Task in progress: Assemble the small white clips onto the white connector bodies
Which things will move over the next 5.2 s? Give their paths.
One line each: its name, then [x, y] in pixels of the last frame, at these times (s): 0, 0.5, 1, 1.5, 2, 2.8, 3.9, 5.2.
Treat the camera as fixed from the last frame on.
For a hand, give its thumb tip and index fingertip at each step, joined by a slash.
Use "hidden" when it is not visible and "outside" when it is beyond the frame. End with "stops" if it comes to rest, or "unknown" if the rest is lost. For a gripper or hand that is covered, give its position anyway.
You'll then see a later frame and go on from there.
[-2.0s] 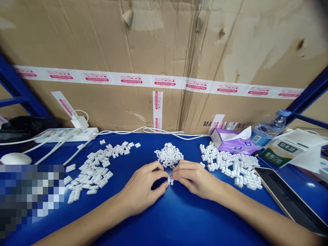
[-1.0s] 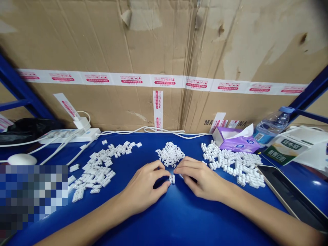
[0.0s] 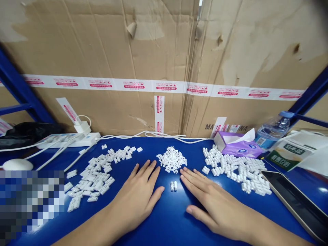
small white clip: hidden hidden hidden hidden [169, 170] [168, 178] [175, 184] [174, 184]
left hand: [162, 187]/[161, 169] [162, 186]/[162, 169] [163, 180]/[168, 177] [167, 178]/[175, 173] [167, 176]/[174, 168] [167, 177]/[170, 181] [173, 184]/[177, 189] [165, 191]/[164, 169]
right hand: [187, 212]/[178, 177] [186, 212]/[178, 177] [186, 212]/[179, 178] [186, 212]/[178, 179] [187, 212]/[178, 179] [187, 211]/[179, 177] [186, 216]/[175, 181] [185, 206]/[186, 171]

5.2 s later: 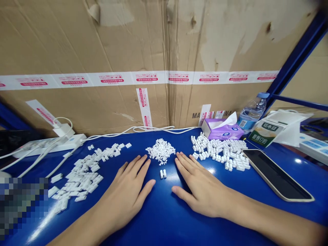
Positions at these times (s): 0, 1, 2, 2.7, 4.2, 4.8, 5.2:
right hand: [171, 190]/[173, 159] [170, 197]/[161, 166] [186, 158]/[190, 153] [165, 190]/[170, 160] [165, 192]/[169, 161] stops

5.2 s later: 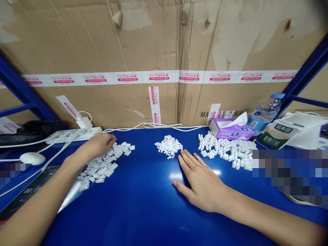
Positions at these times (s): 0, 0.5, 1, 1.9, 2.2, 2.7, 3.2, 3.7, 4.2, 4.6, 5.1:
white connector body: hidden hidden hidden [135, 156] [146, 162] [168, 175] [172, 176] [173, 171] stops
left hand: [115, 140]/[117, 141] [117, 141]/[119, 141] [127, 154]/[132, 157] [136, 154]/[138, 156] [148, 160]/[147, 163] [166, 175]/[171, 168] [168, 176]/[174, 175] [170, 175]/[172, 173] stops

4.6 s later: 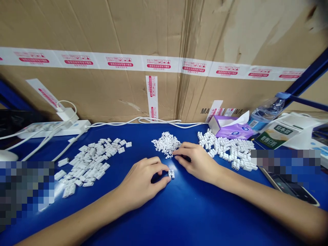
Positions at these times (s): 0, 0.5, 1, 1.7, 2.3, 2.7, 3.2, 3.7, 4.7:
small white clip: hidden [172, 157] [172, 170] [171, 170] [172, 173] [171, 173] [172, 173] [172, 173] [175, 169]
left hand: [168, 177]/[170, 174] [168, 177]/[170, 174] [167, 178]/[170, 176] [167, 178]/[170, 176] [167, 177]/[169, 176] [167, 178]/[169, 177] [166, 178]/[168, 178] [167, 178]/[170, 175] [158, 171]/[161, 157]
right hand: [176, 157]/[171, 157] [176, 158]/[172, 161] [177, 166]/[173, 171] [177, 168]/[171, 173] [177, 177]/[172, 177] [174, 178]/[172, 179] [173, 178]/[171, 176] [174, 179]/[170, 173] [179, 189]/[177, 159]

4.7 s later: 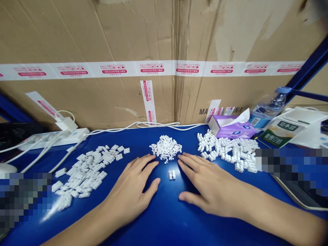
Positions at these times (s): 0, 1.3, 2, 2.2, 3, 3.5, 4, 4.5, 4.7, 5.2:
white connector body: [172, 175] [172, 175] [172, 175] [173, 175] [169, 179] [170, 180] [171, 180] [170, 179] [170, 180] [170, 183]
small white clip: [174, 174] [174, 174] [174, 174] [174, 173] [172, 178] [172, 179] stops
small white clip: hidden hidden [161, 173] [161, 170] [166, 178] [169, 178] [169, 179] [165, 177] [166, 177] [167, 180]
left hand: [157, 177]/[160, 162] [159, 179]/[164, 159] [158, 171]/[167, 174] [159, 170]/[170, 168] [166, 180]/[173, 180] [167, 181]/[178, 177] [167, 182]/[178, 175] [163, 176]/[172, 171] [165, 177]/[172, 179] [165, 180]/[168, 184]
right hand: [179, 196]/[177, 163] [177, 191]/[177, 159] [178, 183]/[175, 164] [177, 179]/[173, 170] [173, 184]/[169, 181] [173, 185]/[173, 185] [174, 184]/[176, 187] [174, 183]/[173, 184] [174, 184]/[172, 184] [174, 187]/[174, 184]

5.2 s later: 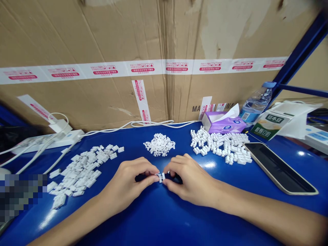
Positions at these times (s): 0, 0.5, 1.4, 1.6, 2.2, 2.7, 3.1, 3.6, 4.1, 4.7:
white connector body: [161, 178] [163, 176] [162, 176] [162, 176] [163, 176] [162, 176] [163, 175] [165, 170] stops
small white clip: [163, 176] [164, 175] [163, 174] [164, 175] [164, 175] [164, 175] [164, 174] [166, 169] stops
small white clip: [159, 176] [161, 176] [160, 176] [161, 175] [160, 175] [160, 175] [160, 174] [163, 169] stops
left hand: [157, 175]/[159, 179] [155, 175]/[166, 179] [154, 176]/[157, 184] [155, 176]/[157, 184] [159, 180]/[160, 189] [159, 175]/[164, 176] [161, 175]/[165, 174] [152, 176]/[154, 159] [154, 182]/[154, 159] [154, 181]/[154, 159]
right hand: [165, 181]/[166, 179] [166, 180]/[167, 180] [166, 180]/[167, 180] [166, 179]/[167, 180] [167, 180]/[168, 179] [166, 180]/[166, 179] [166, 179]/[167, 179] [170, 178]/[170, 163] [169, 187]/[169, 157] [169, 183]/[169, 156]

